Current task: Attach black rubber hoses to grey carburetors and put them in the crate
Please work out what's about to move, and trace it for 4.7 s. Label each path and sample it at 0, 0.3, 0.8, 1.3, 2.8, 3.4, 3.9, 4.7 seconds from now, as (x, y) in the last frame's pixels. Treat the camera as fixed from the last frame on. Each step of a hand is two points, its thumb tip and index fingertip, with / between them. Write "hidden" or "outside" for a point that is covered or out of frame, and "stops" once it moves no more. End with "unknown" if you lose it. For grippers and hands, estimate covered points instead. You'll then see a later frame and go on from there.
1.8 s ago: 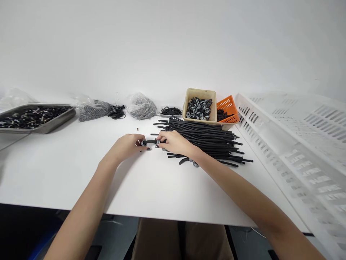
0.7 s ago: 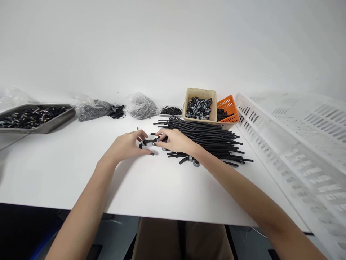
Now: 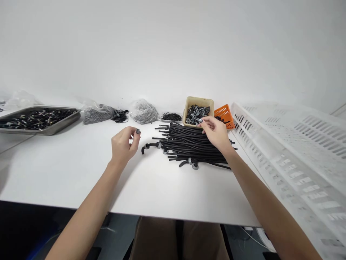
bunch of capped black rubber hoses: hidden hidden hidden hidden (191, 168) (194, 173) (192, 159) (175, 146)
left hand: (136, 134)/(138, 136) (188, 181)/(182, 184) (219, 213)/(205, 207) (212, 197)/(204, 200) (194, 165)/(202, 165) (195, 176)/(194, 175) (193, 155)/(196, 162) (172, 133)/(184, 140)
right hand: (201, 122)/(199, 122) (209, 130)/(206, 133) (204, 136)/(202, 138) (208, 125)/(205, 122) (203, 118)/(198, 118) (197, 125)/(198, 128) (202, 117)/(203, 114) (185, 132)/(187, 131)

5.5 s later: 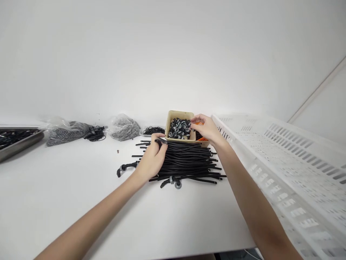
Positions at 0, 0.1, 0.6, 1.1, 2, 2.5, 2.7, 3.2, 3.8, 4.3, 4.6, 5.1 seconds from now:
curved black rubber hose with metal cap: hidden (194, 120) (202, 114) (204, 112) (204, 112) (205, 111) (204, 112) (202, 112) (202, 113) (171, 135) (141, 178) (142, 174)
bunch of capped black rubber hoses: (161, 142) hidden hidden hidden hidden hidden hidden hidden (172, 119) (141, 170) (131, 204) (136, 193)
left hand: (165, 142)/(166, 137) (173, 137)/(173, 134) (188, 134)/(183, 134) (188, 131)/(188, 124) (179, 125)/(179, 122) (181, 126)/(178, 125) (179, 124)/(177, 121) (181, 128)/(182, 125) (180, 119)/(182, 117) (147, 166)/(154, 164) (130, 203)/(143, 197) (140, 190)/(148, 184)
right hand: (191, 125)/(191, 121) (196, 121)/(195, 118) (204, 115)/(203, 111) (206, 113)/(205, 109) (205, 114)/(205, 110) (206, 114)/(206, 110) (205, 114)/(205, 110) (205, 115)/(203, 111) (204, 115)/(202, 112) (175, 139)/(167, 132) (147, 183)/(140, 177) (151, 176)/(143, 170)

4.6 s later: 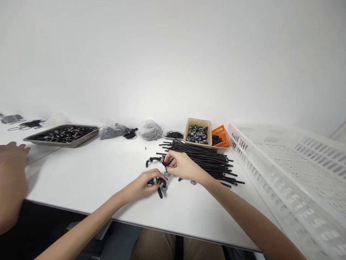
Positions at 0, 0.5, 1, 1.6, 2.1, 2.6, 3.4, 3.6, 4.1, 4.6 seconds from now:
curved black rubber hose with metal cap: (167, 165) (167, 163) (167, 160) (165, 166) (165, 157) (161, 170) stops
bunch of capped black rubber hoses: (158, 184) (162, 179) (158, 165) (156, 169) (147, 161) (146, 166) (147, 169) (148, 169) (147, 162) (147, 159)
left hand: (157, 184)/(166, 182) (164, 177)/(170, 173) (164, 158)/(166, 158) (162, 161)/(164, 163) (158, 156)/(154, 158) (156, 167)/(153, 166) (157, 170)/(158, 171) (158, 170)/(159, 172) (153, 162)/(157, 163) (153, 161)/(153, 162)
right hand: (171, 170)/(166, 165) (173, 166)/(168, 160) (171, 163)/(169, 155) (166, 164)/(168, 156) (174, 180)/(166, 173) (172, 179)/(168, 174) (170, 177)/(164, 170) (167, 174)/(164, 171) (170, 173)/(169, 173) (170, 173)/(169, 174)

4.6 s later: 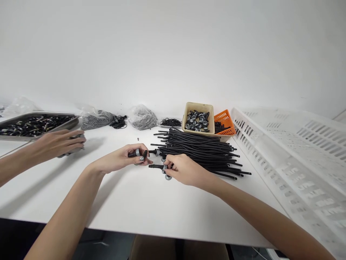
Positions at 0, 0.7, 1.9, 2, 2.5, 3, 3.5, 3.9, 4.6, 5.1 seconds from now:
grey carburetor: hidden (102, 140) (102, 140) (102, 140) (102, 140) (101, 141) (103, 139) (130, 158) (212, 221) (216, 212)
curved black rubber hose with metal cap: (158, 167) (159, 167) (159, 168) (159, 169) (160, 163) (200, 118) (222, 129) (212, 133) (206, 141) (200, 164)
bunch of capped black rubber hoses: (138, 154) (138, 151) (142, 174) stops
left hand: (146, 158)/(146, 158) (145, 147)/(145, 150) (148, 173)/(149, 172) (147, 176)/(151, 172) (128, 149)/(130, 145) (107, 148)/(88, 146) (116, 142)/(96, 131) (132, 164)/(131, 151) (181, 244)/(200, 212) (198, 239)/(202, 180)
right hand: (169, 170)/(167, 171) (168, 171)/(166, 171) (167, 172)/(166, 171) (167, 172)/(165, 171) (167, 166)/(164, 164) (198, 120)/(196, 118) (214, 132)/(212, 130) (210, 137)/(208, 134) (205, 143)/(200, 139) (201, 171)/(190, 163)

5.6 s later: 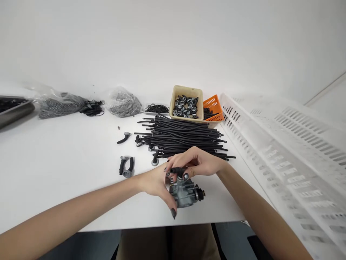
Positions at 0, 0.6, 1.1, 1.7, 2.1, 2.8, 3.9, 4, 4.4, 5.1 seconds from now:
grey carburetor: (184, 192) (167, 187) (166, 183) (167, 182) (169, 180) (168, 181) (173, 180) stops
curved black rubber hose with metal cap: (178, 172) (177, 163) (176, 159) (179, 157) (182, 159) (182, 160) (182, 157) (179, 156) stops
left hand: (177, 219)/(195, 173) (180, 184)/(172, 173) (164, 150)/(169, 171) (165, 149)/(179, 168) (164, 148)/(177, 167) (165, 148)/(176, 167) (165, 148)/(177, 166) stops
right hand: (188, 182)/(173, 179) (179, 172)/(170, 170) (177, 172)/(175, 165) (184, 157)/(174, 150) (182, 165)/(191, 157) (193, 162)/(185, 157) (189, 148)/(191, 157) (187, 156)/(184, 160) (184, 141)/(173, 149) (183, 145)/(168, 148)

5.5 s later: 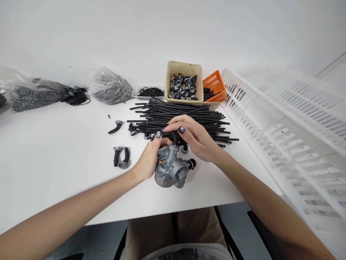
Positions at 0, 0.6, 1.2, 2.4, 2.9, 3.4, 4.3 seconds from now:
grey carburetor: (172, 168) (171, 169) (171, 169) (169, 170) (159, 191) (158, 186) (170, 158)
curved black rubber hose with metal cap: (176, 139) (177, 140) (179, 142) (178, 140) (175, 152) (179, 143) (185, 129)
left hand: (161, 133)/(174, 151) (161, 133)/(174, 152) (160, 133)/(174, 149) (158, 134)/(172, 152) (164, 133)/(180, 171) (158, 129)/(181, 157) (161, 139)/(173, 135)
right hand: (180, 129)/(164, 132) (183, 126)/(171, 133) (175, 155)/(170, 147) (173, 149)/(167, 134) (179, 154)/(173, 148) unknown

